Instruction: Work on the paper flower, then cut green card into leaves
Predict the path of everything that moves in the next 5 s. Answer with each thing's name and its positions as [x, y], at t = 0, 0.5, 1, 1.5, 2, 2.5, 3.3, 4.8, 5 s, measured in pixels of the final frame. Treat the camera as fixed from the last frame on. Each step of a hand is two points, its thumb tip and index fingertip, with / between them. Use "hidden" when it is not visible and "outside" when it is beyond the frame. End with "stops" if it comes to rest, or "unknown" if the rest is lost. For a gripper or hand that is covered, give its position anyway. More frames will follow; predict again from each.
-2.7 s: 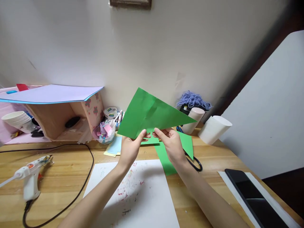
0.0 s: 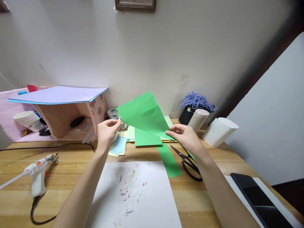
folded green card sheet: [145, 116] [155, 132] [159, 133] [153, 127] [156, 129] [164, 136] [165, 137] stops
black scissors: [187, 163] [187, 163] [189, 162] [188, 161] [181, 168] [181, 171] stops
triangular green card scrap: [193, 145] [193, 145] [193, 145] [190, 147] [202, 162] stops
left hand: [122, 121]/[122, 122] [156, 142]/[155, 143] [148, 136]/[145, 142] [141, 131]/[140, 137] [143, 131]/[143, 138] [151, 137]/[150, 143] [152, 138]/[150, 144] [153, 139]/[152, 146] [154, 139]/[152, 146]
right hand: [166, 131]/[169, 131] [163, 152]/[160, 151] [196, 165]/[194, 161] [186, 167]/[190, 168] [187, 164]/[176, 173] [190, 166]/[173, 175] [190, 167]/[173, 175] [180, 168]/[176, 175] [180, 168]/[175, 175]

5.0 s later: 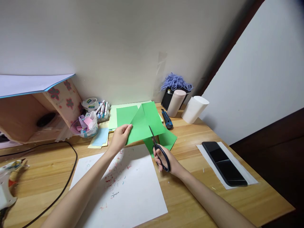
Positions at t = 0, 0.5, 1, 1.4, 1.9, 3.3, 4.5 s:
folded green card sheet: [145, 123] [146, 127] [147, 130] [146, 131] [147, 132] [141, 148] [136, 145]
black scissors: [158, 150] [158, 150] [158, 150] [158, 150] [159, 150] [154, 155] [148, 146]
left hand: [132, 126]/[132, 133] [135, 127]/[134, 135] [137, 129]/[133, 137] [138, 130]/[135, 138] [139, 131]/[137, 138] [140, 131]/[135, 140] [136, 129]/[133, 137]
right hand: [157, 148]/[154, 154] [156, 147]/[154, 154] [157, 146]/[153, 154] [156, 146]/[152, 153] [156, 146]/[154, 152] [152, 153]/[149, 161] [145, 142]/[140, 149]

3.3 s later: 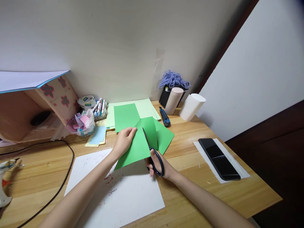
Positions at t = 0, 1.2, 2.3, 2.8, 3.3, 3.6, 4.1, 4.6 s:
folded green card sheet: [138, 146] [134, 142] [135, 145] [132, 150] [132, 154] stops
black scissors: [152, 153] [146, 143] [148, 144] [146, 146] stops
green card offcut strip: hidden hidden hidden hidden hidden hidden [144, 135] [146, 141]
right hand: [149, 150]/[147, 158] [142, 140]/[138, 147] [143, 144]/[141, 149] [142, 147]/[140, 151] [143, 147]/[136, 153] [140, 149]/[141, 156] stops

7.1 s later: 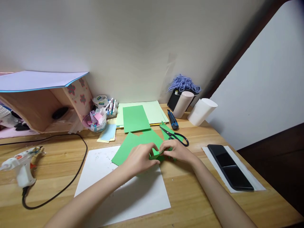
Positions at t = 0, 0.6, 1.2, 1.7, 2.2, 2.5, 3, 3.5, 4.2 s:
folded green card sheet: [131, 147] [139, 149] [137, 159] [135, 148] [125, 144] [126, 143] [126, 142] [127, 141] [126, 143]
left hand: [158, 163]/[157, 154] [139, 149]/[135, 157] [150, 150]/[149, 141] [143, 136]/[136, 137] [131, 126]/[125, 133] [131, 127]/[126, 133] [132, 126]/[127, 131] [131, 124]/[124, 131] [132, 123]/[124, 131]
right hand: [164, 152]/[160, 155] [158, 144]/[161, 146] [156, 144]/[159, 145] [154, 128]/[154, 125] [145, 118]/[146, 119] [149, 116]/[147, 115] [152, 114]/[150, 114] [154, 111]/[153, 111] [153, 110]/[151, 116]

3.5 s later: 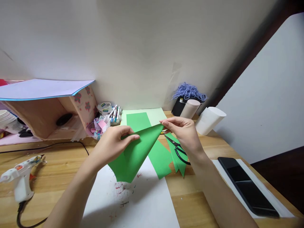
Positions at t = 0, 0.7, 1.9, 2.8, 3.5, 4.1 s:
folded green card sheet: [133, 154] [133, 157] [134, 153] [131, 147] [127, 142] [124, 142]
left hand: [139, 136]/[130, 143] [139, 134]/[130, 142] [138, 129]/[131, 137] [131, 122]/[126, 129] [125, 120]/[122, 126] [124, 120]/[118, 127]
right hand: [162, 123]/[161, 122] [161, 121]/[159, 126] [147, 132]/[146, 138] [138, 142]/[140, 147] [137, 149]/[143, 148] [140, 157]/[139, 148]

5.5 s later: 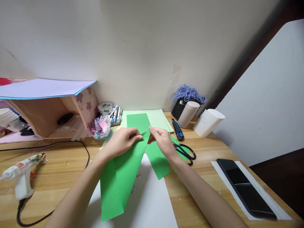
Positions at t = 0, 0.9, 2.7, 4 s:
folded green card sheet: [121, 174] [130, 150] [169, 185] [136, 137]
black scissors: [183, 151] [183, 151] [183, 151] [175, 179]
left hand: [142, 136]/[138, 141] [121, 115]/[119, 119] [188, 169]/[177, 161] [129, 142]/[128, 144]
right hand: [149, 127]/[149, 139] [141, 142]/[142, 148] [173, 160]/[171, 162] [175, 175]/[166, 181]

